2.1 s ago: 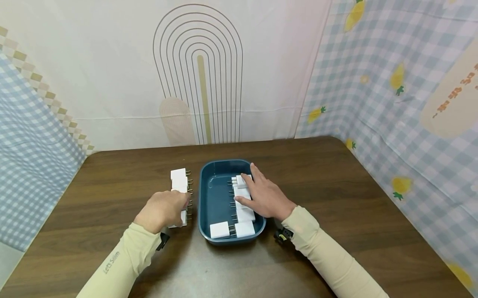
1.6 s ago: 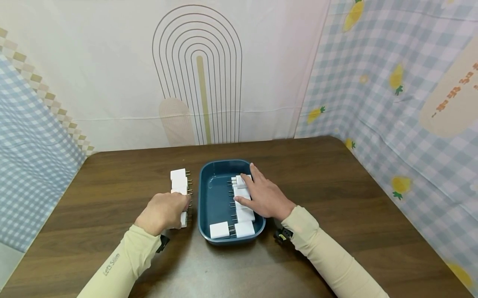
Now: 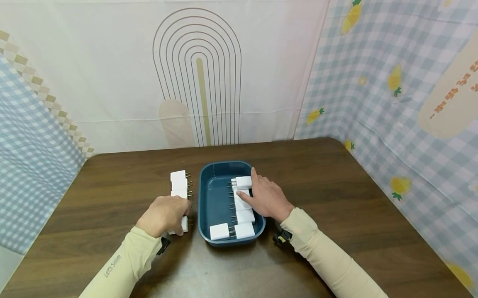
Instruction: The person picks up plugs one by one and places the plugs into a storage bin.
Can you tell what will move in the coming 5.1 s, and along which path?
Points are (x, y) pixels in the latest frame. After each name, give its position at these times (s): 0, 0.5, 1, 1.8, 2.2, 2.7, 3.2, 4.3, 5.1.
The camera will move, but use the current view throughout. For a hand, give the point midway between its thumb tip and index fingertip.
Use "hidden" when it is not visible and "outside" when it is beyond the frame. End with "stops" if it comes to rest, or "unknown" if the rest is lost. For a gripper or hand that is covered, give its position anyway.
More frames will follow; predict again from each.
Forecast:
white two-pin plug: (183, 225) (183, 225) (183, 223) (182, 216) (184, 212) (185, 210) (188, 207) (203, 207) (211, 207)
left hand: (184, 228) (184, 227) (185, 224) (185, 219) (187, 213) (188, 211) (192, 207) (211, 207) (219, 205)

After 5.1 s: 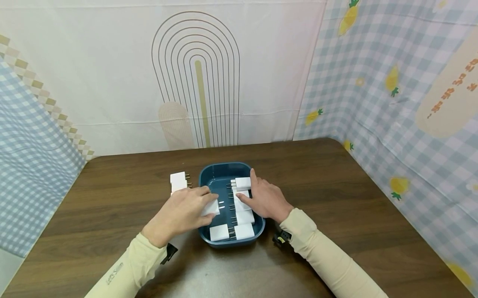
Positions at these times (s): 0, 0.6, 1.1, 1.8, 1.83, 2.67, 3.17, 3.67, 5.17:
white two-pin plug: (211, 208) (212, 209) (213, 210) (213, 211) (213, 211) (214, 212) (214, 213) (214, 213) (216, 218)
left hand: (218, 206) (219, 208) (220, 208) (220, 209) (220, 209) (221, 211) (221, 212) (221, 213) (222, 219)

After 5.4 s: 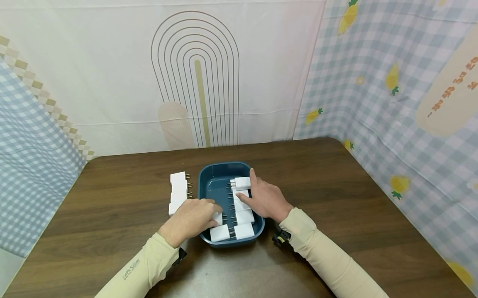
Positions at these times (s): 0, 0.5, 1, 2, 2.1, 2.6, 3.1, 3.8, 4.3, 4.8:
left hand: (222, 219) (223, 220) (224, 219) (224, 219) (224, 219) (224, 218) (222, 217) (215, 210) (204, 200) (193, 204)

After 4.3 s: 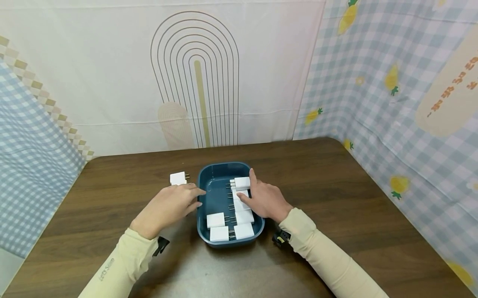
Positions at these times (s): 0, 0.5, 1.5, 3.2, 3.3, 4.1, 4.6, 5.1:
left hand: (204, 200) (192, 204) (189, 209) (185, 210) (186, 211) (186, 212) (188, 209) (188, 206)

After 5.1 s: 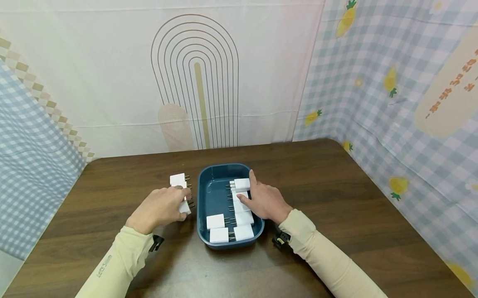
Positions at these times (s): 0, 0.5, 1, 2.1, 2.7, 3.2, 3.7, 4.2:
white two-pin plug: (183, 208) (184, 205) (185, 202) (195, 200) (202, 200) (207, 201) (211, 203) (213, 205)
left hand: (188, 207) (190, 204) (191, 201) (202, 199) (209, 199) (216, 201) (219, 202) (220, 204)

